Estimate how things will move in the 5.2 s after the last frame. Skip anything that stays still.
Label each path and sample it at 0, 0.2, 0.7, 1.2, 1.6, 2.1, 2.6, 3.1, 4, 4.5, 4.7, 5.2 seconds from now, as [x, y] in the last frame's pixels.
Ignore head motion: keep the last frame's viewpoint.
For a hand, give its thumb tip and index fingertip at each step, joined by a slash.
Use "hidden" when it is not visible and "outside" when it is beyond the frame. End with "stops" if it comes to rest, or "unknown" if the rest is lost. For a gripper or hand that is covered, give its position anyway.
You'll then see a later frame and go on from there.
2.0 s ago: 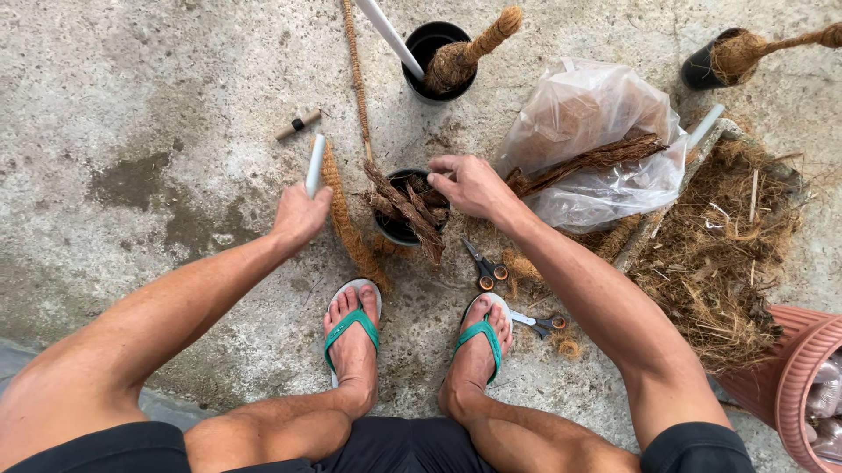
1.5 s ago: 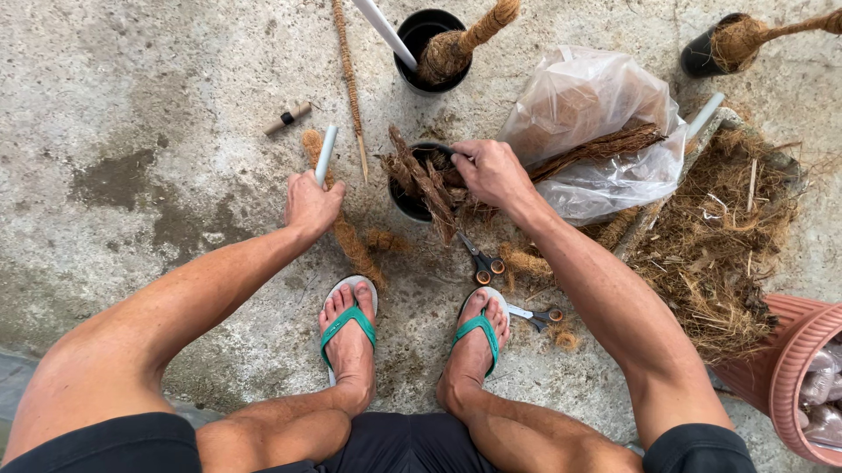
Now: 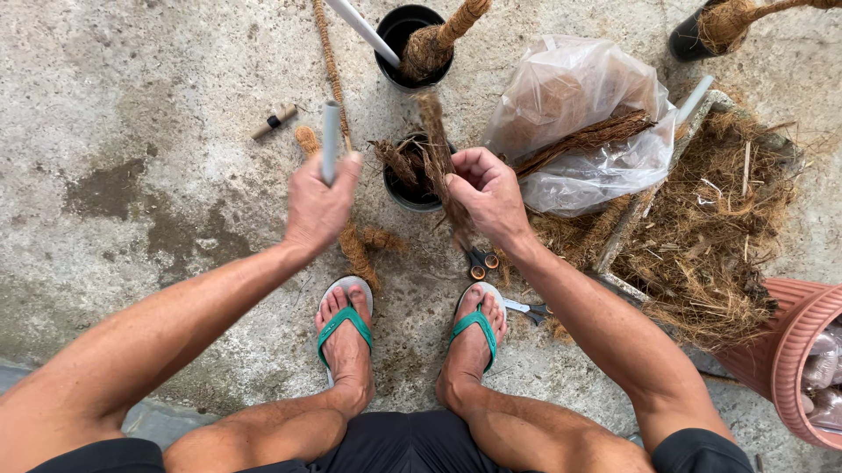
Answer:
short gray PVC pipe: [329, 155] [390, 158] [411, 156] [416, 151] [413, 136] [417, 141] [424, 155] [445, 184] [447, 179] [447, 180] [446, 180] [429, 181]
short coconut husk piece: [442, 168] [436, 168] [444, 175] [459, 177] [456, 179] [457, 181] [463, 172] [496, 143] [493, 145] stops
left hand: [352, 158]/[340, 183] [428, 181]/[413, 170] [437, 184]/[426, 181] [447, 181]/[442, 169] [446, 166]/[441, 162] [446, 172]/[441, 163] [444, 192]/[440, 174] [454, 201]/[451, 143] [437, 189]/[447, 151] [440, 190]/[447, 161] [440, 191]/[447, 163] [438, 194]/[439, 147]
right hand: [447, 177]/[446, 163] [440, 184]/[448, 158] [454, 166]/[456, 145] [466, 157]/[459, 151] [465, 159]/[457, 154] [460, 163]/[457, 157] [462, 162]/[462, 156] [491, 136]/[498, 126] [501, 143]/[497, 135] [491, 175]/[497, 141] [484, 175]/[494, 142] [486, 178]/[499, 153]

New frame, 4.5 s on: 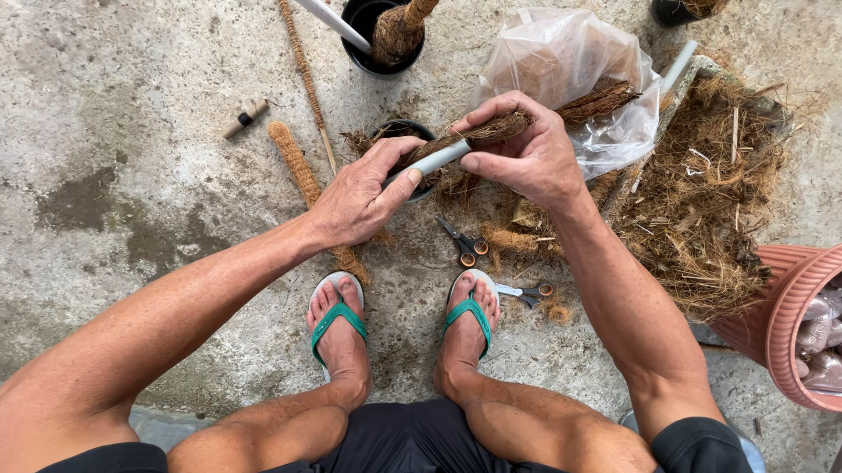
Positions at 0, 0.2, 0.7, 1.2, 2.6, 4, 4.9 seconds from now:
short gray PVC pipe: [424, 166] [424, 165] [405, 167] [410, 175] [419, 147] hidden [422, 152]
short coconut husk piece: [460, 135] [460, 135] [460, 141] [463, 141] [455, 146] stops
left hand: [417, 177]/[424, 145] [417, 178]/[424, 147] [416, 182]/[414, 130] [430, 190]/[432, 135] [426, 173]/[435, 131] [429, 180]/[446, 147] [424, 181]/[439, 151]
right hand: [470, 158]/[474, 120] [462, 159]/[471, 122] [465, 162]/[476, 135] [457, 163]/[468, 132] [473, 129]/[467, 121] [473, 120]/[467, 119] [460, 135]/[499, 78]

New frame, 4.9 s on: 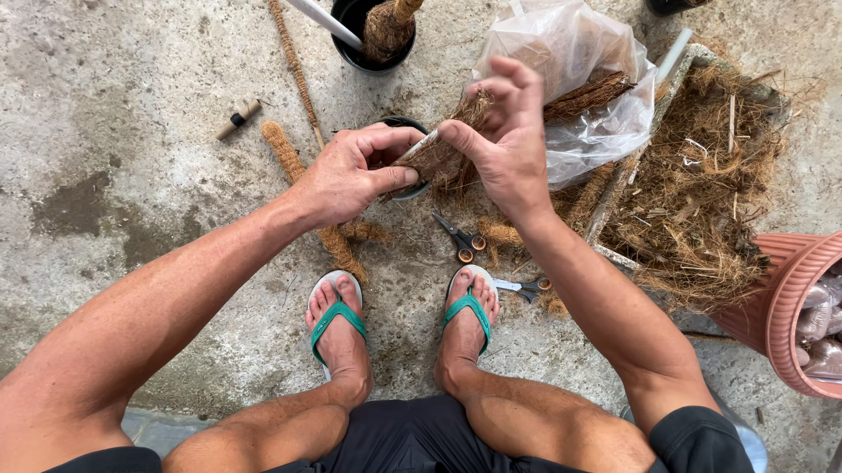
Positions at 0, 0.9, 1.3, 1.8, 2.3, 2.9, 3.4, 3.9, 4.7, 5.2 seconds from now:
short gray PVC pipe: [413, 151] [410, 151] [413, 155] [418, 151] [424, 158] [413, 162] [423, 158] [317, 172] [343, 215] [356, 237]
short coconut husk piece: [442, 147] [439, 146] [432, 155] [427, 156] [421, 170] [423, 170] [428, 161] [425, 158] [397, 159] [397, 163]
left hand: [415, 180]/[430, 150] [420, 173]/[433, 127] [419, 179]/[431, 136] [412, 178]/[426, 138] [408, 186]/[422, 153] [405, 185]/[429, 132] [418, 188]/[437, 118] [416, 168]/[426, 105] [420, 183]/[412, 149] [433, 184]/[426, 187]
right hand: [449, 133]/[487, 75] [445, 148]/[464, 111] [442, 154]/[456, 117] [441, 162]/[448, 124] [443, 176]/[443, 145] [442, 183]/[440, 148] [433, 166]/[434, 141] [422, 172]/[421, 145] [418, 193]/[415, 136] [419, 177]/[404, 141]

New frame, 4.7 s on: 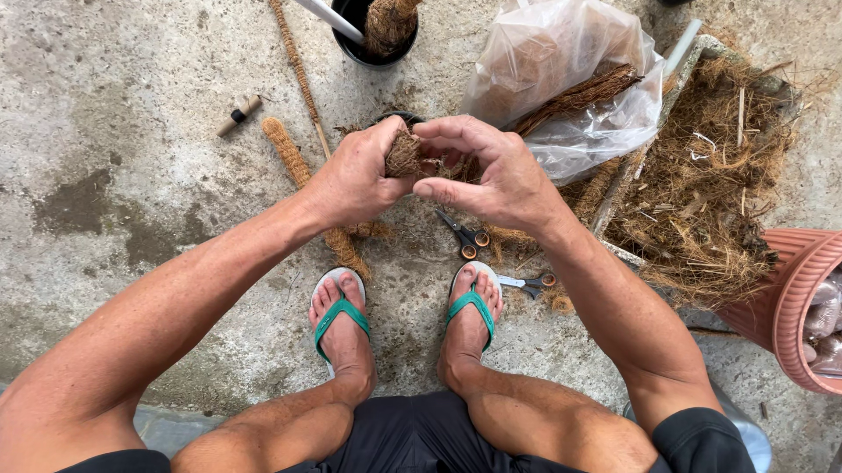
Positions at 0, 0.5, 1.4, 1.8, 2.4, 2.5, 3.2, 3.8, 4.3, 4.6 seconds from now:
short gray PVC pipe: [346, 212] [360, 235] [379, 215] [379, 211] [345, 197] [343, 196] [332, 186] [323, 178] [326, 165] [329, 166]
short coconut husk piece: [401, 155] [402, 159] [376, 212] [352, 229] [378, 116] [376, 113] [410, 147] [408, 152] [418, 155] [418, 155]
left hand: [425, 180]/[417, 145] [438, 181]/[431, 184] [418, 152]/[440, 146] [417, 141]/[435, 148] [392, 111]/[400, 127] [391, 110]/[394, 125] [411, 149]/[405, 132] [388, 123]/[374, 122] [375, 110]/[373, 119] [384, 115]/[380, 122]
right hand: [423, 191]/[421, 133] [424, 175]/[408, 138] [424, 173]/[413, 146] [425, 160]/[425, 104] [505, 82]/[513, 54] [541, 64]/[546, 49] [420, 172]/[409, 135] [437, 155]/[431, 127] [457, 153]/[453, 116] [580, 96]/[574, 95]

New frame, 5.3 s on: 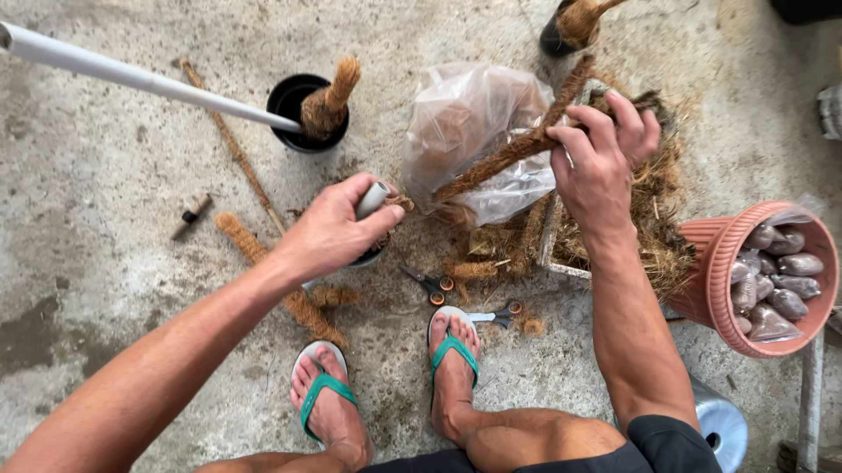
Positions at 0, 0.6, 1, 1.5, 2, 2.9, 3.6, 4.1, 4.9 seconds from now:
short gray PVC pipe: [360, 214] [495, 244] [457, 288] [433, 292] [410, 289] [421, 232] [412, 214] [408, 198] [387, 245]
long dark coconut husk piece: [516, 148] [565, 233] [549, 260] [551, 273] [532, 275] [522, 285] [517, 263] [512, 282] [521, 276]
left hand: [399, 209]/[390, 203] [544, 255]/[535, 198] [524, 241]/[510, 209] [498, 230]/[486, 199] [469, 223]/[468, 214] [444, 247]/[447, 212] [422, 231]/[422, 234] [462, 204]/[439, 217] [472, 198]/[461, 198]
right hand: [560, 142]/[554, 141] [593, 192]/[586, 181] [577, 153]/[612, 117] [490, 257]/[496, 189] [493, 227]/[483, 192] [494, 200]/[511, 149] [507, 169]/[505, 152] [457, 224]/[472, 173] [501, 190]/[491, 170]

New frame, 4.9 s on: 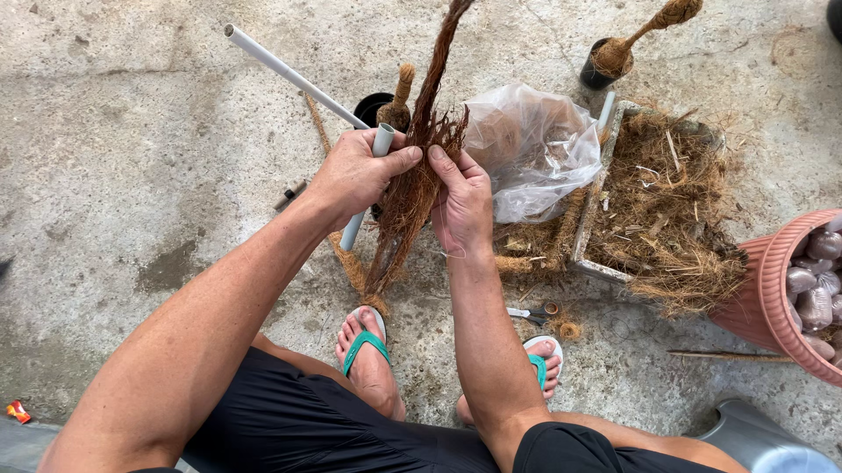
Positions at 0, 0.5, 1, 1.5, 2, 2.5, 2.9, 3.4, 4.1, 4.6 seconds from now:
short gray PVC pipe: [366, 187] [372, 186] [390, 153] [377, 143] [380, 142] [368, 134] [377, 134] [379, 166] [346, 154] [283, 114]
long dark coconut husk piece: [416, 164] [420, 158] [413, 155] [402, 148] [405, 146] [393, 147] [397, 143] [407, 141] [363, 110] [313, 111]
thin coconut fiber strip: hidden hidden hidden hidden hidden hidden hidden hidden [456, 185] [542, 192]
left hand: [417, 154]/[416, 160] [420, 147]/[421, 151] [417, 152]/[411, 169] [413, 141]/[404, 161] [416, 138]/[413, 155] [404, 123]/[400, 146] [409, 125]/[402, 141] [421, 125]/[411, 143] [364, 90]/[352, 109] [264, 40]/[258, 43]
right hand: [441, 152]/[435, 142] [449, 151]/[443, 140] [433, 157]/[426, 152] [441, 152]/[434, 144] [450, 154]/[448, 147] [463, 153]/[460, 150] [469, 155]/[463, 154] [483, 153]/[478, 150] [542, 163]/[529, 164] [637, 184]/[619, 185]

